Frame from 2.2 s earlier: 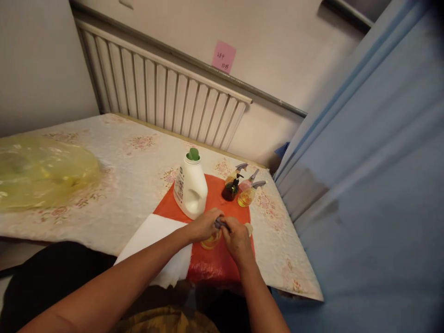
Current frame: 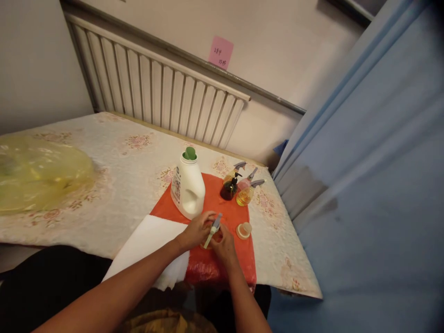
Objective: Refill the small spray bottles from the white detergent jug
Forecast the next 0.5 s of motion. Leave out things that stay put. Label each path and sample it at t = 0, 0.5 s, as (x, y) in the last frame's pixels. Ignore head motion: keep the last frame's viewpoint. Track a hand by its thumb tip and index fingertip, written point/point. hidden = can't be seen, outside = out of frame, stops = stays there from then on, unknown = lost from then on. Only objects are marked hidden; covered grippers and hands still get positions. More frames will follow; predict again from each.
left hand: (215, 228)/(217, 215) (176, 232)/(178, 232)

